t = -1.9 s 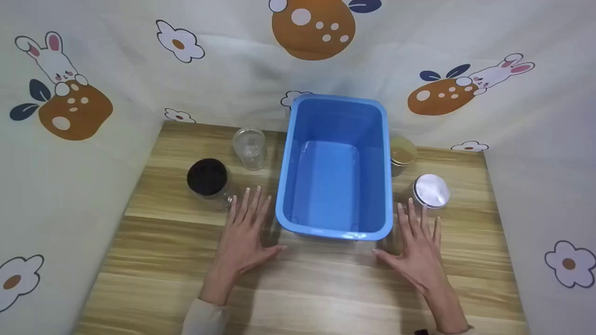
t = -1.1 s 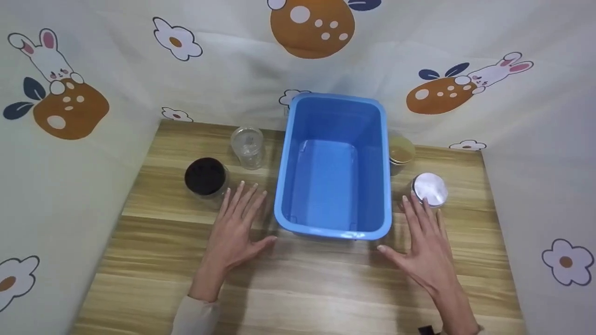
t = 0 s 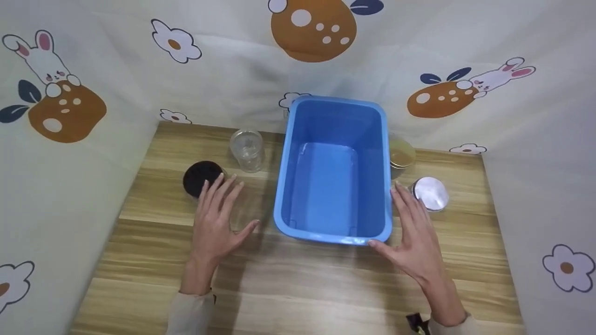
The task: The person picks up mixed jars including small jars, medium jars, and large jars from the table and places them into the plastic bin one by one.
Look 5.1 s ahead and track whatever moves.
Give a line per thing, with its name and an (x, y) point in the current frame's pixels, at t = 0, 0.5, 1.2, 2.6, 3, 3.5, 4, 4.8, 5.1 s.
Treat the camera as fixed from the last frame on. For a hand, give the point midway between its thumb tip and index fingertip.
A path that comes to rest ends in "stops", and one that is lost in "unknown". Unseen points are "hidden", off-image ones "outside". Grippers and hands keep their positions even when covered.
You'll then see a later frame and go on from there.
clear jar with black lid: (205, 183) (205, 183) (205, 183) (210, 184) (209, 184) (208, 183) (208, 183) (217, 174) (222, 170)
left hand: (247, 204) (236, 195) (221, 185) (202, 178) (202, 180) (201, 182) (203, 180) (217, 171) (222, 166)

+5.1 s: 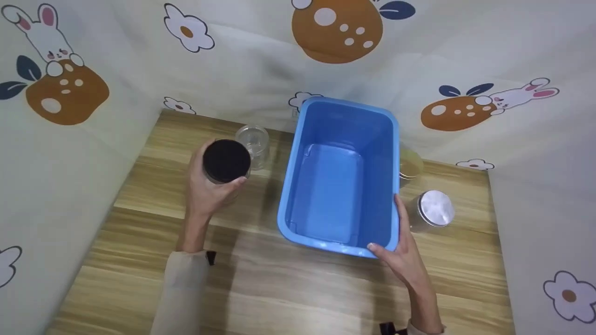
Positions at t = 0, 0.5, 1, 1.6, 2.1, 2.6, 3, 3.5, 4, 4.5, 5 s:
clear jar with black lid: (226, 167) (239, 159) (257, 148) (278, 140) (291, 133) (310, 127) (322, 129) (336, 127) (345, 122) (347, 124) (359, 124)
left hand: (226, 164) (242, 157) (263, 149) (287, 141) (307, 136) (330, 131) (346, 134) (365, 134) (379, 130) (380, 132) (394, 130)

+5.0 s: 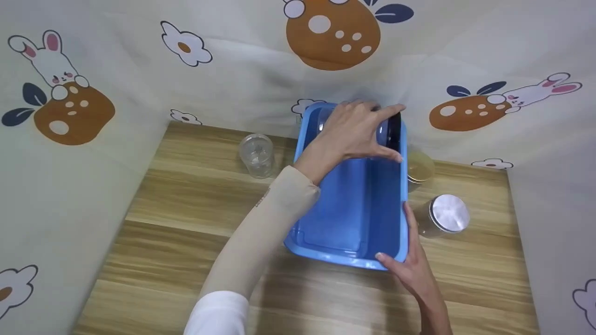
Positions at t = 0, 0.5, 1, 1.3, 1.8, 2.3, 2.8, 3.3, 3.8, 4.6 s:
clear jar with black lid: (362, 130) (367, 135) (362, 147) (359, 147) (356, 153) (352, 162) (347, 167) (345, 167) (344, 166) (342, 163)
left hand: (399, 136) (403, 140) (396, 153) (392, 152) (387, 157) (385, 164) (381, 168) (377, 172) (374, 173) (380, 168)

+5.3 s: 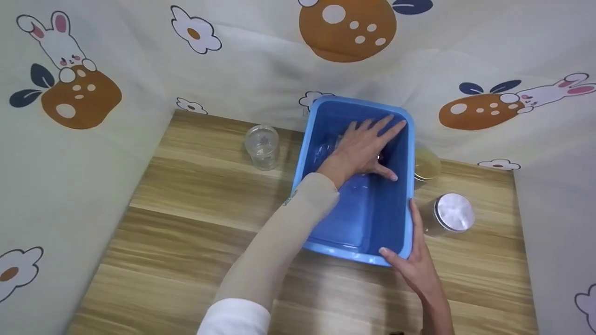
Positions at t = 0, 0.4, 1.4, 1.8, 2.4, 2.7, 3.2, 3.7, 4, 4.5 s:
left hand: (399, 153) (418, 151) (406, 127) (385, 119) (353, 115) (340, 119) (312, 116) (292, 120) (286, 122) (278, 127)

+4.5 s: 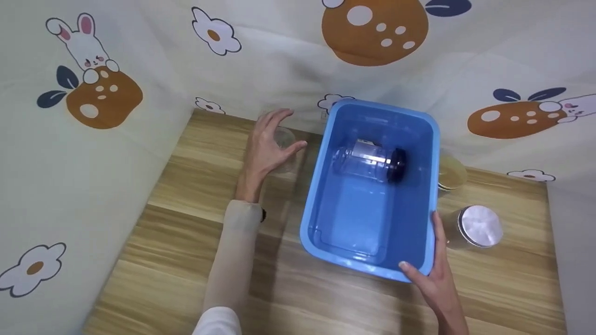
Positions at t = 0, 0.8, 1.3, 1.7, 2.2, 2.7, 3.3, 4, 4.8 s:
left hand: (296, 130) (289, 135) (285, 136) (285, 139) (280, 141) (277, 144) (276, 142) (271, 138) (274, 133)

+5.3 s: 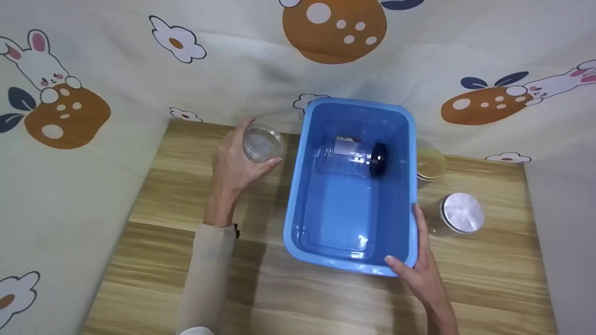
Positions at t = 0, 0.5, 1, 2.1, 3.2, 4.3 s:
clear jar with clear lid: (258, 150) (266, 147) (280, 146) (343, 155) (356, 168) (345, 181)
left hand: (265, 140) (278, 140) (295, 140) (364, 154) (379, 169) (374, 184)

